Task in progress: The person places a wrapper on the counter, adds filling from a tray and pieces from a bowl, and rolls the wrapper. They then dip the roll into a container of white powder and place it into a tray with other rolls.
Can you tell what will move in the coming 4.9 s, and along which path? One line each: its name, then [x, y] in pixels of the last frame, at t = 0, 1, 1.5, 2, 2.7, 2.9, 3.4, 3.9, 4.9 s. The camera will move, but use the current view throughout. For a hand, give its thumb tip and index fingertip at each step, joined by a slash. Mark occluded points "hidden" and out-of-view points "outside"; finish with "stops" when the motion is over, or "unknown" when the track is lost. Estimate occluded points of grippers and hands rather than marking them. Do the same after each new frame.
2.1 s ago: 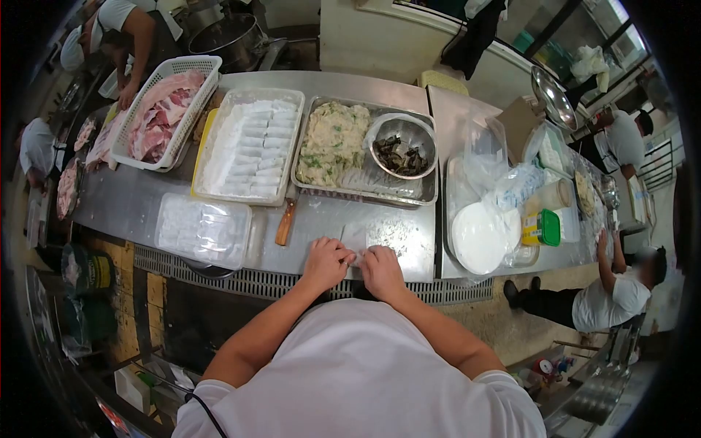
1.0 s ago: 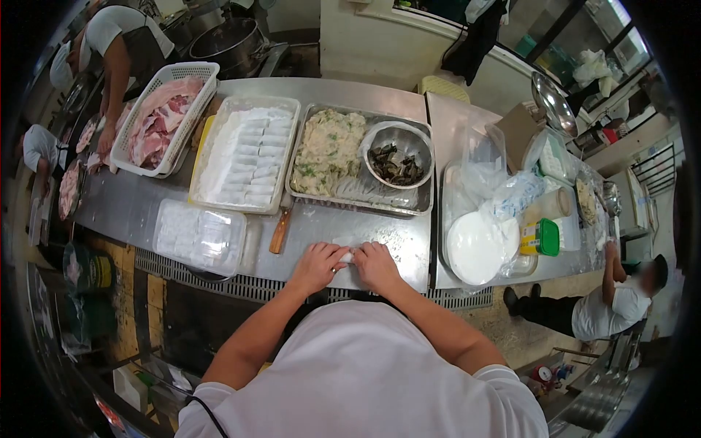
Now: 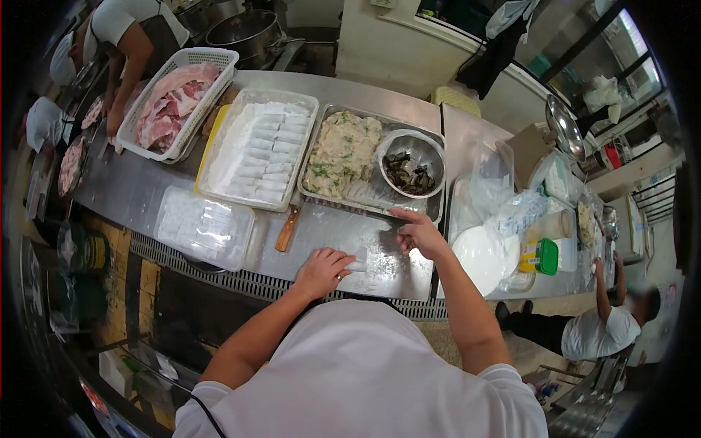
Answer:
white spring roll: [352, 266] [352, 265] [353, 266] [354, 266] [356, 266] [356, 265] [354, 265] [350, 258] [332, 170]
left hand: [348, 273]/[354, 258] [348, 273]/[353, 259] [348, 272]/[354, 258] [348, 273]/[352, 259] [347, 273]/[352, 260] [348, 273]/[352, 260] [349, 272]/[352, 259] [348, 264]/[353, 251] [328, 258]/[321, 238]
right hand: [400, 232]/[392, 211] [388, 260]/[373, 231] [390, 225]/[388, 203] [358, 222]/[354, 200] [370, 252]/[347, 237] [371, 257]/[350, 249] [380, 268]/[370, 249] [358, 265]/[358, 251] [331, 179]/[332, 160]

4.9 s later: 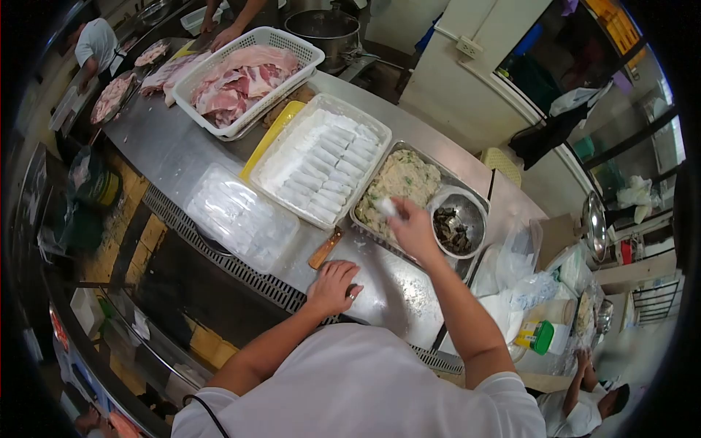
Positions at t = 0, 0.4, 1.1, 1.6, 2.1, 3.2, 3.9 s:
white spring roll: [387, 207] [350, 116] [341, 115] [368, 135] stops
left hand: [358, 289]/[357, 269] [358, 287]/[355, 267] [358, 286]/[355, 266] [359, 291]/[357, 269] [368, 311]/[376, 289] [379, 322]/[390, 303] [395, 320]/[405, 301]
right hand: [389, 219]/[393, 200] [354, 119]/[353, 112] [346, 120]/[339, 112] [405, 275]/[403, 263] [396, 319]/[399, 304] [463, 335]/[467, 336] [465, 341]/[468, 339]

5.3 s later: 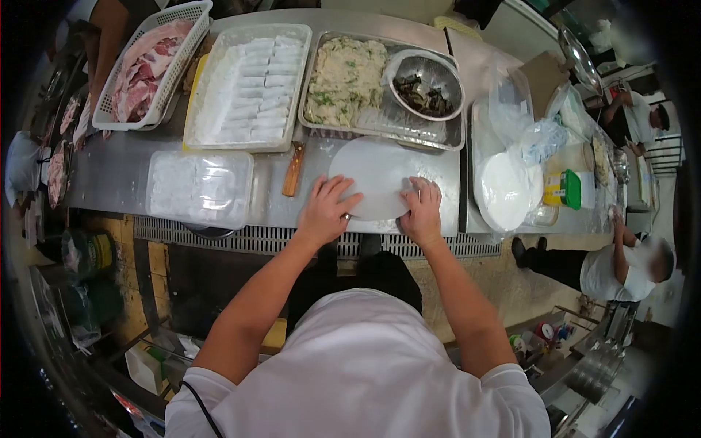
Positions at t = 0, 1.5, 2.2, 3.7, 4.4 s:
left hand: [341, 214]/[360, 196] [352, 221]/[364, 198] [349, 220]/[364, 199] [358, 204]/[346, 204] [356, 205]/[360, 195]
right hand: [405, 207]/[404, 194] [405, 213]/[405, 194] [402, 216]/[403, 193] [399, 201]/[404, 186] [419, 196]/[431, 171]

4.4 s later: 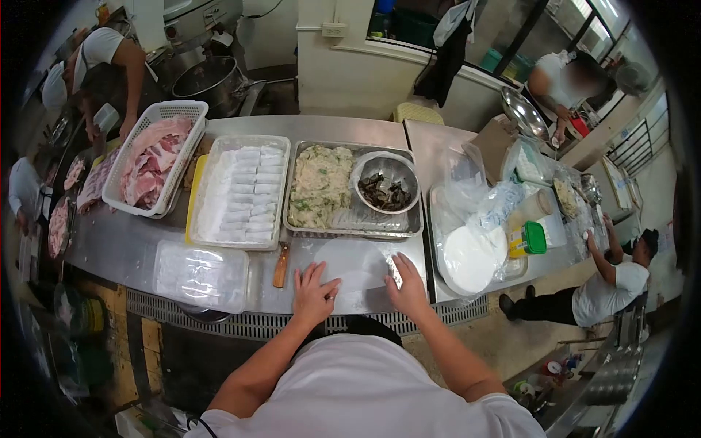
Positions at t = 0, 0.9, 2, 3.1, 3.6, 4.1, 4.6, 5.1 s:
right hand: [386, 279]/[394, 257] [314, 232]/[314, 229] [319, 225]/[321, 226] [346, 288]/[344, 284] [362, 279]/[358, 276] [333, 218]/[328, 214] [344, 239]/[343, 236] [352, 278]/[352, 277]

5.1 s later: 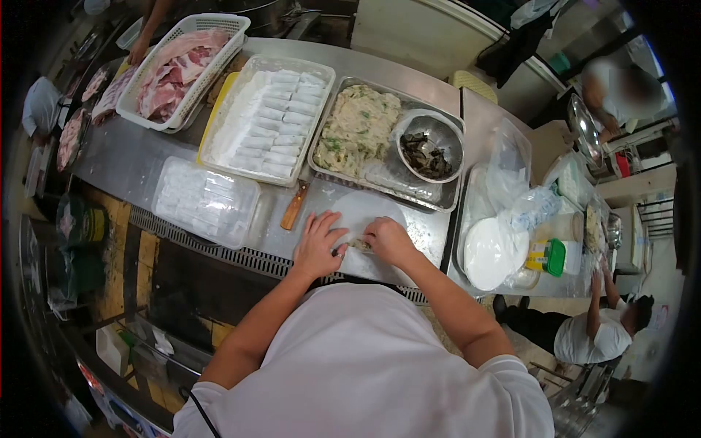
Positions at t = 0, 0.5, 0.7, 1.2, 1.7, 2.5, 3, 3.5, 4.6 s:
dark food piece: hidden hidden hidden hidden [423, 148] [365, 242] [369, 242] [366, 241] hidden
left hand: [342, 248]/[346, 232] [342, 247]/[345, 232] [344, 248]/[346, 232] [343, 248]/[346, 231] [344, 247]/[346, 231] [342, 247]/[345, 231] [337, 232]/[331, 214] [337, 232]/[329, 228] [354, 255]/[359, 231]
right hand: [367, 239]/[368, 237] [365, 248]/[364, 243] [381, 229]/[379, 221] [421, 155]/[421, 152] [432, 162]/[432, 157] [372, 247]/[370, 239] [400, 235]/[406, 230] [387, 247]/[390, 251] [367, 251]/[366, 245]

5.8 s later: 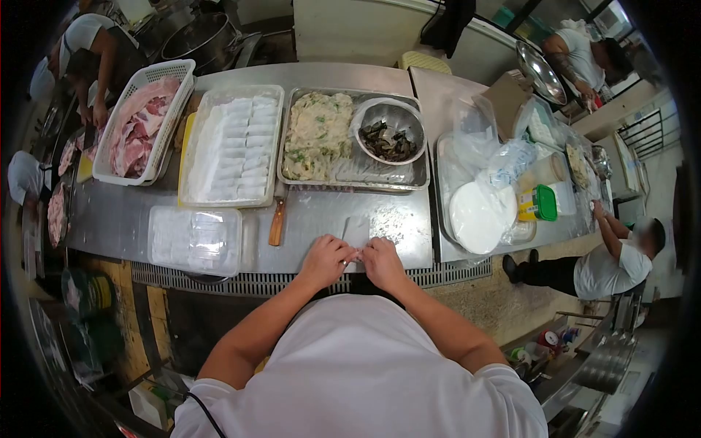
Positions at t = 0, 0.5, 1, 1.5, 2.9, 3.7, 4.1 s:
white spring roll wrapper: [355, 245] [353, 247] [357, 241] [359, 244] [359, 245] [354, 226] [347, 227]
left hand: [353, 258]/[354, 252] [349, 254]/[353, 244] [353, 244]/[357, 234] [353, 253]/[357, 238] [352, 252]/[355, 240] [351, 230]/[351, 218] [329, 240]/[322, 224]
right hand: [363, 258]/[362, 253] [361, 256]/[362, 250] [361, 250]/[362, 236] [386, 201]/[392, 179] [388, 243]/[372, 222] [359, 235]/[357, 220] [354, 237]/[352, 216]

